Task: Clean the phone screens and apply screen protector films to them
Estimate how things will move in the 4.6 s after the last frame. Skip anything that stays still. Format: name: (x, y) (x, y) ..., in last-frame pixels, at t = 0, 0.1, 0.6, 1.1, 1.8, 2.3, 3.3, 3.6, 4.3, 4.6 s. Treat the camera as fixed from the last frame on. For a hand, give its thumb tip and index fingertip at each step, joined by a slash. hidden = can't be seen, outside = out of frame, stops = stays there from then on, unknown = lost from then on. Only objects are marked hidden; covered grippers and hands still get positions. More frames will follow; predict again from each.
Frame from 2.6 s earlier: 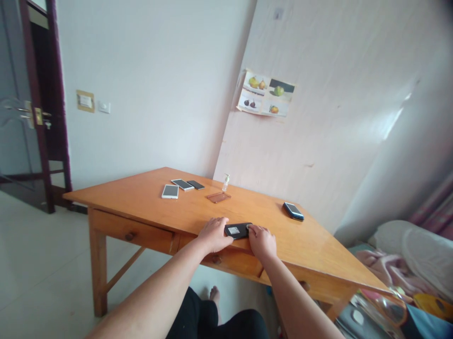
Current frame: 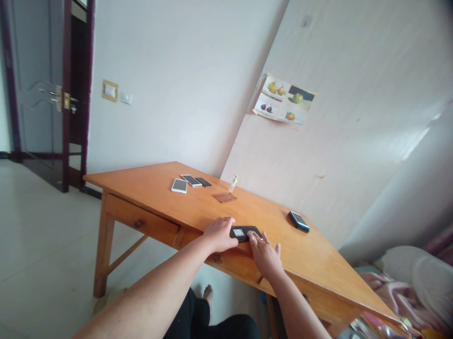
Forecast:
black smartphone with white label: (245, 234) (244, 233) (244, 235) (243, 235) (244, 235) (243, 234) (244, 232) (247, 226) (253, 215) (253, 213)
small white cleaning wipe: (250, 234) (249, 233) (247, 231) hidden hidden (252, 230) (250, 228) (258, 226) (262, 214) (261, 214)
left hand: (236, 241)/(236, 226) (235, 241)/(236, 226) (235, 241)/(236, 225) (235, 242)/(235, 223) (234, 242)/(235, 221) (234, 241)/(235, 229) (236, 239)/(235, 230) (240, 233)/(239, 224) (245, 219)/(245, 214) (246, 217)/(246, 210)
right hand: (252, 239)/(247, 234) (259, 237)/(256, 234) (249, 234)/(243, 232) (248, 231)/(243, 231) (260, 229)/(255, 229) (253, 236)/(249, 232) (248, 236)/(245, 231) (257, 229)/(254, 226) (261, 218)/(258, 217) (261, 211)/(260, 217)

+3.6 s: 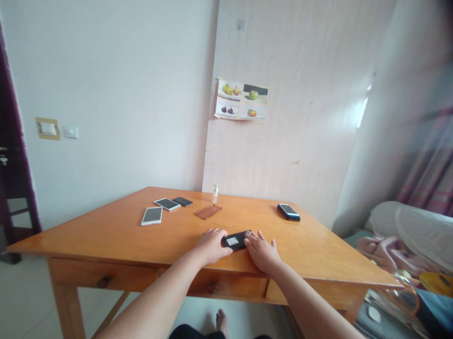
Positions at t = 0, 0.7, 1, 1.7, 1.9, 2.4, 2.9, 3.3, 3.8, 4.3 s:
black smartphone with white label: (236, 240) (241, 223) stops
small white cleaning wipe: (248, 234) (251, 219) (250, 219) (248, 219) (238, 215) (239, 216) (240, 216) (250, 219) (256, 221) (258, 222)
left hand: (230, 251)/(228, 240) (234, 230)/(233, 225) (235, 228)/(234, 220) (234, 227)/(234, 218) (234, 227)/(233, 218) (235, 227)/(232, 214) (237, 228)/(232, 212) (237, 229)/(234, 216) stops
right hand: (247, 240)/(244, 236) (250, 224)/(248, 224) (250, 216)/(250, 222) (251, 217)/(248, 219) (239, 221)/(236, 219) (238, 222)/(233, 218) (241, 222)/(237, 221) (250, 220)/(248, 223) (256, 219)/(257, 222) (256, 218)/(258, 223)

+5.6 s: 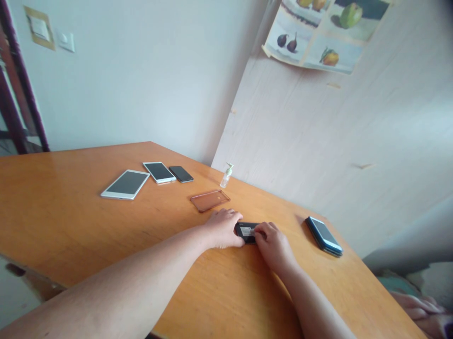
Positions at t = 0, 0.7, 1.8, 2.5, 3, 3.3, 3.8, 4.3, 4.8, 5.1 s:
small white cleaning wipe: (253, 232) hidden (249, 231) (261, 233) (256, 242) (253, 238) (240, 226) (239, 223) stops
left hand: (244, 243)/(242, 222) (244, 241)/(242, 223) (245, 242)/(243, 218) (238, 239)/(242, 226) (254, 252)/(265, 236) (252, 249)/(258, 236) (239, 227)/(243, 228) (238, 226)/(243, 229) (251, 239)/(254, 237) (242, 230)/(236, 221)
right hand: (259, 233)/(256, 235) (249, 237)/(241, 227) (254, 236)/(248, 226) (267, 232)/(266, 226) (264, 232)/(259, 226) (272, 233)/(267, 220) (262, 245)/(261, 240) (253, 262)/(257, 242) (253, 258)/(258, 236) (252, 259)/(259, 235)

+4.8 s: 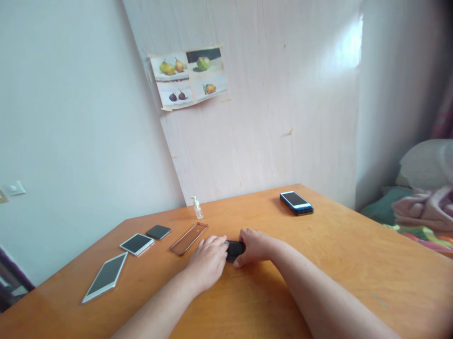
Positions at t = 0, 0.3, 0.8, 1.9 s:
black smartphone with white label: (233, 250) (228, 250) (223, 245) (226, 247)
left hand: (227, 253)/(232, 249) (219, 250)/(217, 244) (246, 248)/(242, 231) (238, 279)/(232, 250)

